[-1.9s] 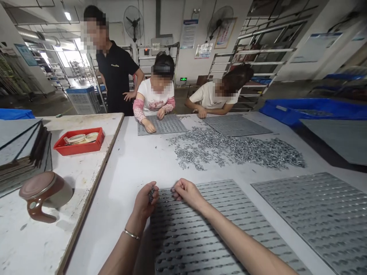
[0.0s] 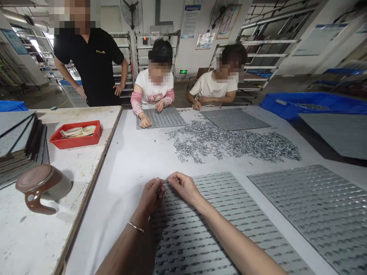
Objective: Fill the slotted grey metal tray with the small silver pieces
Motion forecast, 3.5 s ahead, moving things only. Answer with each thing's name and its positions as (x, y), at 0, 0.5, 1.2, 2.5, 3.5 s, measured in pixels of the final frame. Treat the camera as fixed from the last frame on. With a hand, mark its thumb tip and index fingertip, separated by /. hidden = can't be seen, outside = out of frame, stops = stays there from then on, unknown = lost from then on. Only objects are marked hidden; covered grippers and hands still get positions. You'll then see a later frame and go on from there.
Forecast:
handful of small silver pieces: (158, 191) (166, 197) (159, 193) (157, 190) hidden
small silver piece: hidden hidden (175, 183) (170, 191) hidden
left hand: (162, 178)/(165, 182) (167, 182)/(172, 181) (165, 182)/(163, 184) (160, 179)/(162, 182) unknown
right hand: (168, 180)/(167, 181) (170, 195)/(170, 198) (176, 182)/(177, 189) (171, 191)/(172, 197) (171, 196)/(169, 200)

